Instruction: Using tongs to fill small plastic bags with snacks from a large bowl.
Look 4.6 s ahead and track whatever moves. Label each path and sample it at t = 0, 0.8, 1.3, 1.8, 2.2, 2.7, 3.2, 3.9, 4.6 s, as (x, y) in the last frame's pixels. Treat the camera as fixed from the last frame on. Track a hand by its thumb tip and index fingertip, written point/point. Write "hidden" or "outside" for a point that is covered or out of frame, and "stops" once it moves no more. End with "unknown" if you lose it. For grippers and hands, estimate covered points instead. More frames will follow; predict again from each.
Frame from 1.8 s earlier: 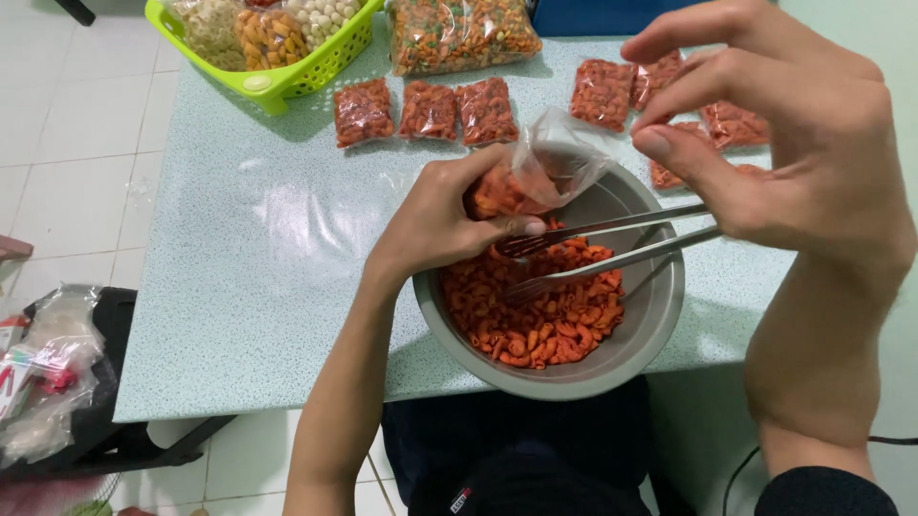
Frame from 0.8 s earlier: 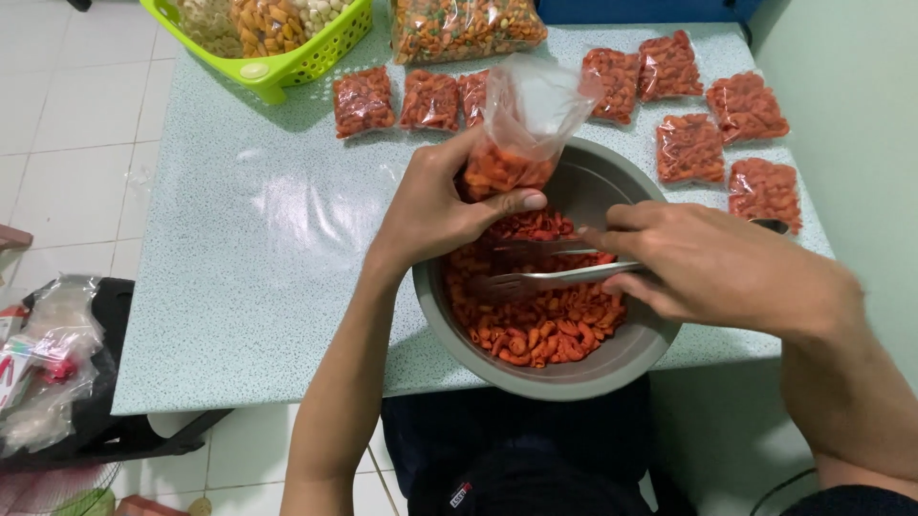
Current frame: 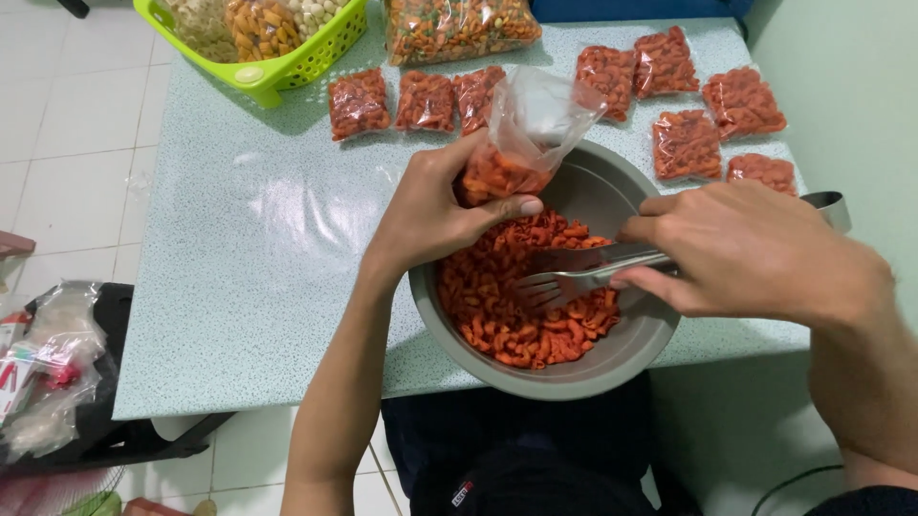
metal tongs: (660, 255) (634, 253) (658, 242) (704, 211) (702, 219) (629, 219) (654, 200) (694, 192) (623, 226)
right hand: (621, 288)/(634, 251) (610, 293)/(591, 234) (626, 267)/(618, 231) (689, 237)/(669, 192) (672, 239)/(681, 195) (608, 240)/(655, 247) (626, 233)/(620, 214) (681, 218)/(664, 190) (599, 267)/(570, 225)

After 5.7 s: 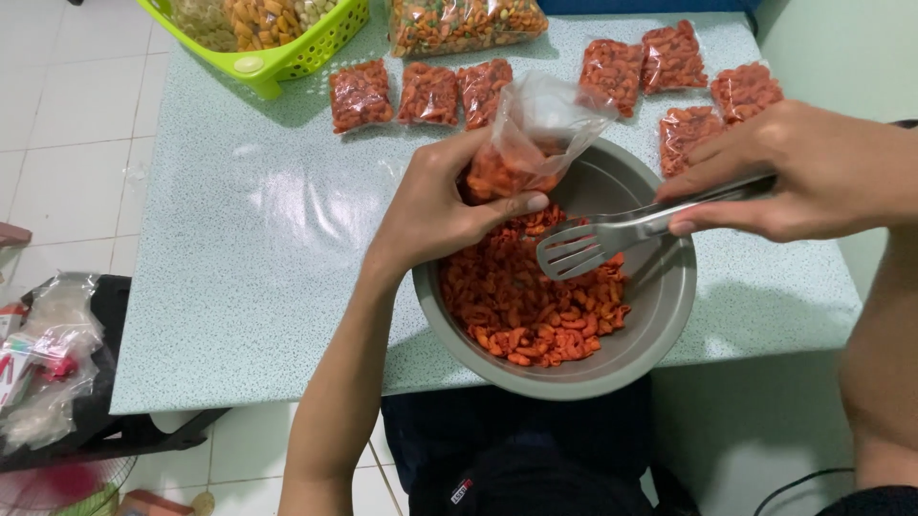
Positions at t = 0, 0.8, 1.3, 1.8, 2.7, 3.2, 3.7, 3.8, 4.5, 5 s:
metal tongs: (696, 205) (804, 72) (776, 96) (726, 135) (642, 199) (632, 209) (684, 204) (704, 194) (778, 80) (766, 79)
small clear plastic bag of red snacks: (531, 143) (544, 173) (535, 182) (509, 126) (509, 121) (512, 126) (515, 125) (513, 125) (532, 161) (530, 163)
left hand: (545, 205)/(540, 154) (545, 234)/(520, 202) (545, 236)/(538, 193) (534, 199)/(531, 160) (531, 185)/(520, 153) (534, 190)/(528, 152) (535, 194)/(529, 154) (533, 194)/(526, 152) (539, 212)/(542, 173) (543, 212)/(545, 169)
right hand: (683, 234)/(652, 201) (853, 86)/(814, 60) (806, 126)/(774, 68) unknown

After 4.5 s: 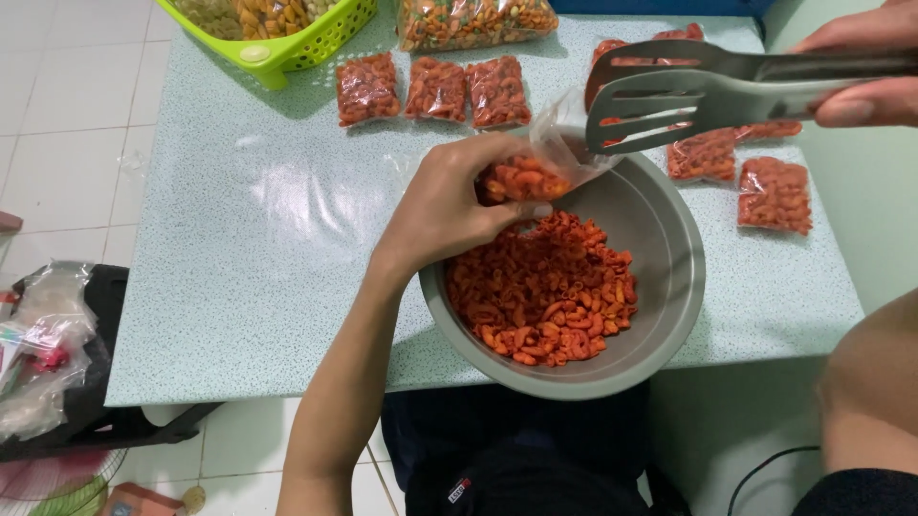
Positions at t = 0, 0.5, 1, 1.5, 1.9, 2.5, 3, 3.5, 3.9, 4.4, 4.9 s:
metal tongs: (789, 86) (780, 85) (701, 223) (653, 233) stops
small clear plastic bag of red snacks: (545, 161) (543, 162) (485, 121) (539, 152) (549, 164) (544, 159) (549, 153) (565, 155) (566, 180) (578, 178) (597, 145)
left hand: (550, 212)/(554, 172) (554, 211)/(557, 168) (522, 193)/(525, 150) (555, 225)/(560, 176) (558, 232)/(569, 173) (555, 228)/(558, 163) (555, 227)/(559, 167) (557, 212)/(557, 125) (547, 154)/(556, 138) (547, 127)/(546, 83) (580, 219)/(586, 156)
right hand: (814, 114)/(775, 79) (798, 119)/(765, 51) (660, 262)/(650, 196) (627, 193)/(607, 130) (614, 98)/(633, 122) (595, 116)/(613, 113) (612, 63)/(624, 72) (598, 58)/(616, 74) (608, 97)/(628, 111) (594, 82)/(623, 84) (632, 0)/(643, 2)

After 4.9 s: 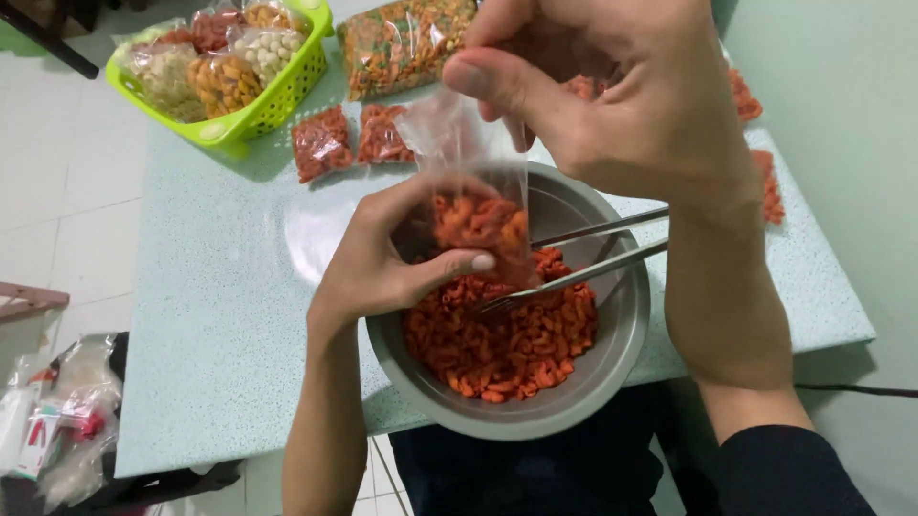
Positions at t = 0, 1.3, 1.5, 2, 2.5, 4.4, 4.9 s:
metal tongs: (610, 247) (610, 247) (610, 247) (610, 247) (596, 247) hidden (770, 29)
small clear plastic bag of red snacks: (473, 193) (471, 231) (476, 226) (468, 174) (439, 157) (473, 181) (479, 176)
left hand: (487, 259)/(485, 196) (475, 260)/(483, 201) (468, 254)/(478, 184) (462, 235)/(449, 150) (460, 217)/(433, 176) (474, 231)/(456, 188) (476, 232)/(459, 190)
right hand: (448, 68)/(462, 66) (478, 217)/(440, 191) (454, 199)/(443, 175) (535, 226)/(520, 174) (585, 285)/(567, 237) unknown

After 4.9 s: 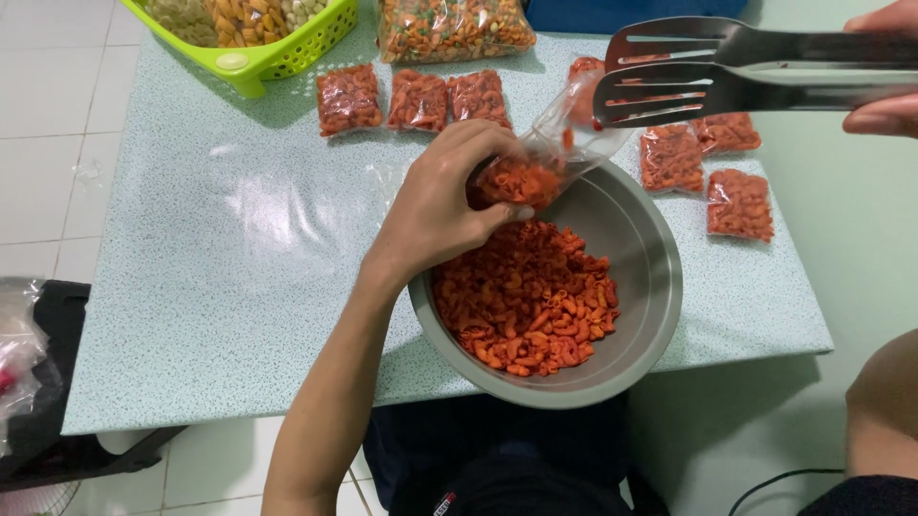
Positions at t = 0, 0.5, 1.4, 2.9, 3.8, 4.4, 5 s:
metal tongs: (796, 72) (726, 136) (598, 253) stops
small clear plastic bag of red snacks: (545, 155) (551, 138) (567, 144) (543, 185) (544, 128) (552, 181) (550, 173)
left hand: (531, 210)/(523, 165) (534, 204)/(527, 154) (553, 227)/(537, 133) (550, 230)/(550, 185) (540, 207)/(532, 148) (519, 205)/(526, 134) (544, 200)/(523, 120)

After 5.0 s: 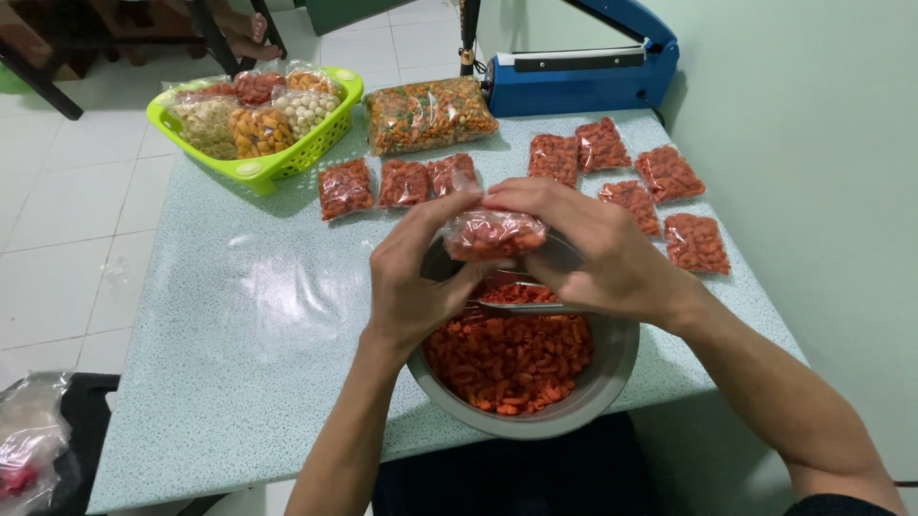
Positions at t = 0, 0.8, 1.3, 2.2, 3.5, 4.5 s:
small clear plastic bag of red snacks: (495, 234) (580, 207) (585, 221) stops
empty clear plastic bag: hidden (403, 248) (403, 248) (427, 217) (443, 191) (479, 185)
left hand: (501, 255)/(472, 196) (403, 193)/(398, 186) (393, 286)/(394, 244) (410, 241)/(408, 206) (427, 235)/(423, 198) (450, 243)/(456, 217)
right hand: (517, 256)/(493, 201) (576, 227)/(588, 184) (598, 204)/(610, 185) (599, 211)/(599, 196) (482, 203)/(492, 202) (520, 179)/(529, 182)

